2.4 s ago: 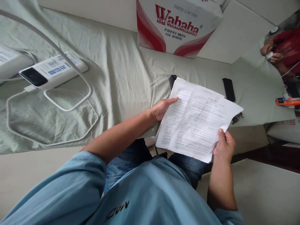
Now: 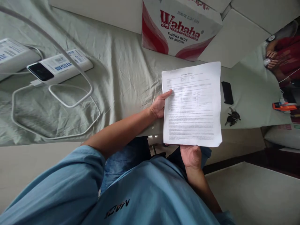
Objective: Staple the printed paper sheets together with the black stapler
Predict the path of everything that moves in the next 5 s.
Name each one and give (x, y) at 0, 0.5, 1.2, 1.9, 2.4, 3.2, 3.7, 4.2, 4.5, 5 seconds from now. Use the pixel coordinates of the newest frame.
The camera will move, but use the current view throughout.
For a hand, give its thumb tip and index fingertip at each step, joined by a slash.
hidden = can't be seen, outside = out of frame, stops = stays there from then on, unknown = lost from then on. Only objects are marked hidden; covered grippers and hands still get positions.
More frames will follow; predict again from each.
stack of printed paper sheets: (193, 105) (201, 111) (202, 104) (198, 121) (196, 125) (188, 126) (189, 124) (189, 125) (191, 124) (193, 124)
left hand: (174, 90)/(182, 95) (167, 103)/(171, 93) (172, 103)/(170, 101) (164, 96)/(169, 94) (175, 96)/(174, 100) (172, 103)/(173, 100) (170, 102)/(171, 102) (171, 103)/(169, 103) (170, 103)/(172, 99) (171, 103)/(174, 100)

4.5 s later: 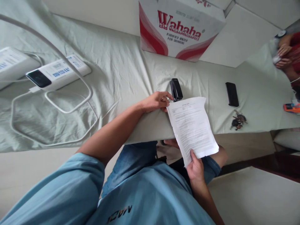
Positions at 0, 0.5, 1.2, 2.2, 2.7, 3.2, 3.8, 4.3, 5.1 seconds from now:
stack of printed paper sheets: (193, 129) (195, 129) (196, 130) (201, 130) (201, 129) (201, 126) (198, 126) (196, 130) (200, 127)
left hand: (170, 107)/(172, 102) (171, 107)/(174, 104) (172, 107)/(174, 105) (167, 107)/(173, 109) (172, 107)/(173, 110) (171, 110)/(171, 111) (169, 108)/(171, 110) (168, 104)/(171, 103) (166, 102)/(181, 98)
right hand: (192, 148)/(191, 143) (193, 149)/(192, 144) (191, 150)/(194, 143) (193, 152)/(200, 142) (194, 151)/(199, 143) (201, 147)/(203, 140) (196, 149)/(197, 142) (192, 152)/(194, 144) (192, 147)/(194, 143)

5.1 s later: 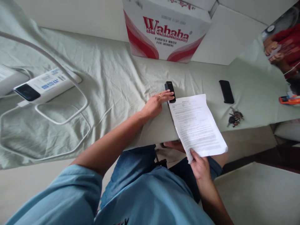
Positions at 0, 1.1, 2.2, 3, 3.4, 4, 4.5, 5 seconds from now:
stack of printed paper sheets: (197, 126) (185, 126) (195, 131) (188, 125) (187, 124) (189, 123) (184, 123) (183, 124)
black stapler: (170, 92) hidden (168, 83) stops
left hand: (160, 104)/(175, 99) (174, 111)/(174, 109) (164, 100)/(174, 108) (166, 117)/(174, 112) (167, 113)/(174, 112) (168, 104)/(175, 112) (167, 102)/(175, 111) (170, 107)/(175, 110)
right hand: (190, 148)/(193, 143) (213, 143)/(208, 136) (217, 124)/(216, 125) (207, 120)/(205, 119) (206, 118)/(204, 118) (212, 117)/(211, 117) (204, 115)/(203, 119) (202, 115)/(202, 117)

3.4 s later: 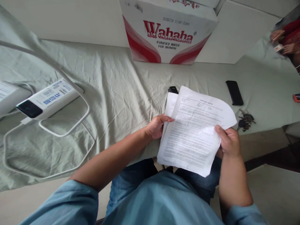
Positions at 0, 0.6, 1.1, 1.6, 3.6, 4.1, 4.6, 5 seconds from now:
stack of printed paper sheets: (195, 131) (197, 130) (191, 131) (190, 131) (207, 130) (206, 134) (211, 114) (205, 129)
left hand: (173, 121)/(180, 119) (173, 112)/(181, 119) (173, 110)/(182, 118) (176, 115)/(181, 117) (167, 123)/(166, 121) (169, 122)/(175, 117) (171, 114)/(166, 119) (173, 122)/(172, 121)
right hand: (215, 125)/(212, 124) (221, 123)/(220, 122) (213, 122)/(211, 125) (211, 121)/(210, 122) unknown

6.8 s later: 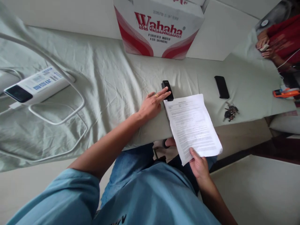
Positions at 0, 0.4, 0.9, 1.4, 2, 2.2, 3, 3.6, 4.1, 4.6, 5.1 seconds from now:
stack of printed paper sheets: (193, 128) (195, 133) (191, 133) (178, 142) (178, 137) (183, 138) (183, 139) (184, 134) (181, 135) (185, 137) (178, 136)
left hand: (159, 105)/(170, 93) (171, 122)/(173, 120) (181, 135)/(182, 135) (169, 143)/(169, 140) (161, 136)/(165, 139) (163, 136)/(166, 138) (161, 134)/(165, 139) (161, 137)/(166, 136) (160, 134)/(166, 136) (160, 133)/(164, 136) (163, 137)/(166, 138)
right hand: (191, 147)/(193, 139) (187, 153)/(189, 144) (185, 157)/(185, 146) unknown

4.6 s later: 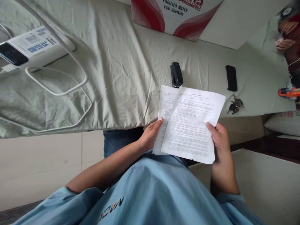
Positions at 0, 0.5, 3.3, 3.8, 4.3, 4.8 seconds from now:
stack of printed paper sheets: (189, 124) (183, 122) (199, 114) (197, 116) (198, 117) (200, 116)
left hand: (166, 117)/(168, 121) (169, 121)/(170, 123) (181, 90)/(180, 91) (166, 65)/(167, 65) (171, 77)/(172, 81) (174, 82)/(174, 88)
right hand: (206, 123)/(205, 122) (196, 119)/(194, 118) (196, 137)/(197, 132) (195, 134)/(198, 129) stops

